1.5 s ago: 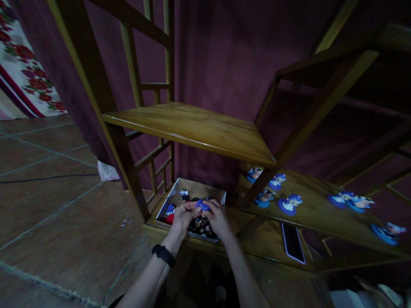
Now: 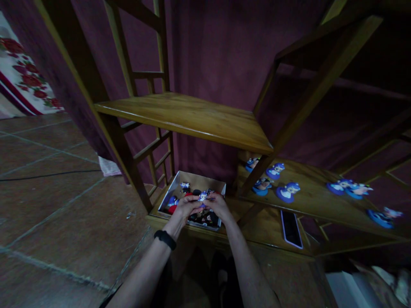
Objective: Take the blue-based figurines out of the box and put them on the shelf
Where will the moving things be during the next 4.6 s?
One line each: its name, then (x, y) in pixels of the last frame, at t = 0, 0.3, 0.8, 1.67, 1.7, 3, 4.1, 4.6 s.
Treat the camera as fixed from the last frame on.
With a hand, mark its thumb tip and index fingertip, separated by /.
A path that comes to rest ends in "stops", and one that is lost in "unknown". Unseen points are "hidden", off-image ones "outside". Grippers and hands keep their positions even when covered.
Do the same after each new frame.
right hand: (202, 202)/(205, 201) (202, 203)/(206, 203) (203, 199)/(205, 200) (202, 199)/(199, 193) (202, 199)/(198, 193) (203, 197)/(203, 197) (202, 200)/(202, 195) (203, 200)/(203, 194)

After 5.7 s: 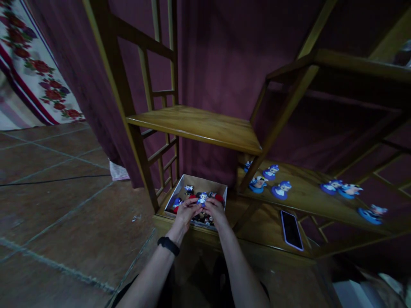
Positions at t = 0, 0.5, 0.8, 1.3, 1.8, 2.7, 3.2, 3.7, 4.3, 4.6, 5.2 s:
white figurine with purple-blue base: (202, 200) (207, 230) (206, 241) stops
left hand: (202, 205)/(199, 200) (203, 232)/(201, 230) (202, 245)/(200, 242) (203, 247)/(200, 245) (204, 247)/(201, 243) (202, 243)/(200, 240) (204, 246)/(201, 243) (204, 246)/(202, 244) (208, 251)/(204, 245) (207, 249)/(205, 243) (203, 245)/(202, 243)
right hand: (205, 201)/(205, 201) (210, 233)/(211, 231) (210, 244)/(210, 241) (210, 250)/(210, 247) (209, 249)/(210, 244) (207, 247)/(208, 243) (206, 248)/(208, 243) (207, 248)/(208, 244) (206, 249)/(207, 242) (207, 248)/(207, 239) (206, 251)/(205, 243)

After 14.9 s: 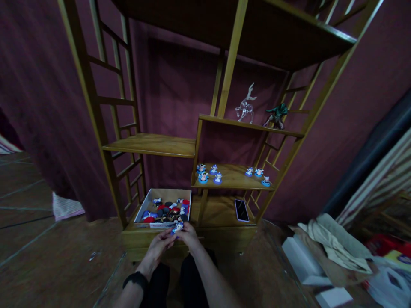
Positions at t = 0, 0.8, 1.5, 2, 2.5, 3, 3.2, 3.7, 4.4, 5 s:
left hand: (176, 237)/(174, 231) (181, 239)/(178, 229) (174, 243)/(180, 233) (174, 244)/(180, 235) (172, 244)/(179, 232) (176, 240)/(174, 233) (176, 238)/(172, 233) (175, 237)/(174, 233) (178, 239)/(176, 234) (179, 238)/(177, 230)
right hand: (174, 232)/(177, 226) (180, 233)/(180, 225) (181, 240)/(179, 231) (180, 241)/(179, 232) (179, 241)/(178, 231) (176, 237)/(176, 232) (177, 234)/(177, 232) stops

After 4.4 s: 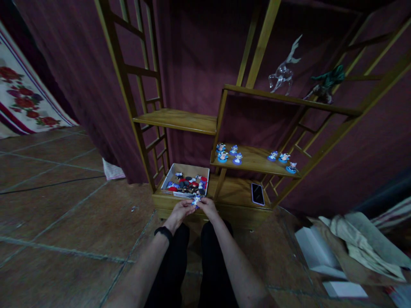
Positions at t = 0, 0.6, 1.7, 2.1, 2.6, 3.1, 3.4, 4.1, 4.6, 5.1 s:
white figurine with purple-blue base: (196, 201) (196, 202) (278, 163) stops
right hand: (197, 203)/(196, 204) (196, 203)/(198, 200) (279, 165)/(279, 162) (274, 166)/(280, 160) (278, 166)/(283, 159) (284, 166)/(290, 159) (296, 171)/(300, 166) (291, 169)/(296, 166) (292, 169)/(298, 166) (278, 166)/(282, 164)

